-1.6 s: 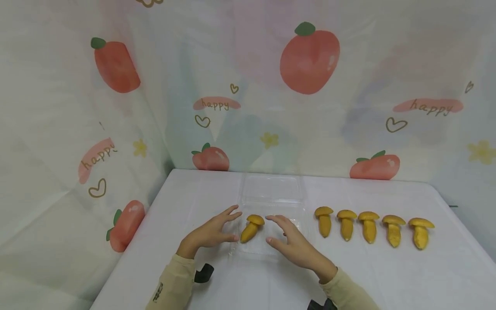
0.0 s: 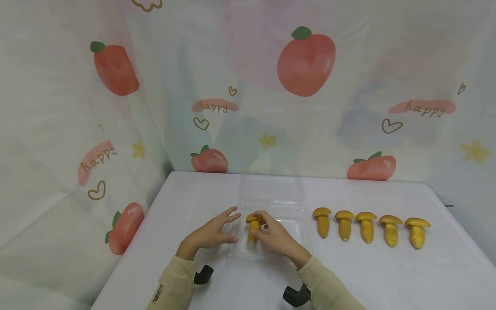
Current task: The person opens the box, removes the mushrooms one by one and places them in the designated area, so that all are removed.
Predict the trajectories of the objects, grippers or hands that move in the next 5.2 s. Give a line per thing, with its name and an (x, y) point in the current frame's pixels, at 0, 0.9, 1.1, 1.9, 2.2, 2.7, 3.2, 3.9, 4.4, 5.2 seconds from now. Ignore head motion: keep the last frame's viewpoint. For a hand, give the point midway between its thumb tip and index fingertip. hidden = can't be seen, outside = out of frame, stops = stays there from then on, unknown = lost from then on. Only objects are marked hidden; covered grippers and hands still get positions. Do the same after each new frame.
yellow mushroom: (254, 226) (281, 225) (289, 225) (323, 218) (340, 215) (368, 208) (393, 207) (417, 212) (426, 215) (443, 226)
right hand: (260, 223) (288, 222) (296, 223) (330, 216) (348, 211) (376, 206) (402, 205) (428, 206) (434, 208) (452, 221)

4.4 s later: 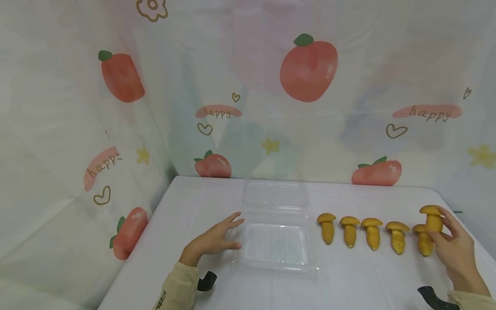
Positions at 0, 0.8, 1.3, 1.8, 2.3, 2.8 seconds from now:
yellow mushroom: (433, 221) (451, 233) (454, 242) (453, 241) (456, 240) (459, 239)
right hand: (441, 214) (461, 227) (462, 239) (465, 238) (467, 239) (476, 230)

